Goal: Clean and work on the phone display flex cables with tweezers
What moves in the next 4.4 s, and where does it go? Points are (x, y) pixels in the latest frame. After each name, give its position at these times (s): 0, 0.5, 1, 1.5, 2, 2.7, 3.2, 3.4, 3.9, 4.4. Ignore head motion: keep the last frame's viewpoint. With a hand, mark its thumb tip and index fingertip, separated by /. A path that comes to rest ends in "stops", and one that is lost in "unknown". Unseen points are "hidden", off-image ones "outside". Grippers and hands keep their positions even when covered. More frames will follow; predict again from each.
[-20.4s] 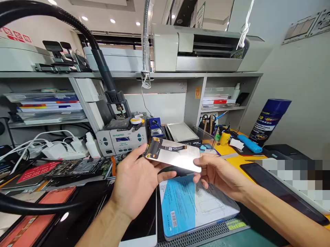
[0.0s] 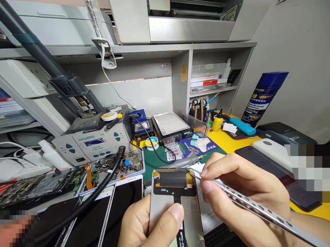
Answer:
phone display panel with flex cable: hidden hidden (167, 222) (163, 224) (162, 224) (162, 223) (162, 227) (162, 225) (160, 223) (160, 223)
long metal tweezers: (245, 204) (248, 191) (250, 181) (236, 173) (230, 169) (227, 166) (228, 169) (227, 167) (223, 165) (224, 164)
right hand: (207, 180)/(208, 185) (202, 179)/(207, 177) (198, 172)/(205, 179) (198, 174)/(202, 177) (197, 171)/(203, 177) (195, 167)/(200, 174) (199, 176)/(205, 181) (197, 175)/(204, 181) (195, 171)/(202, 178) (194, 170)/(201, 178)

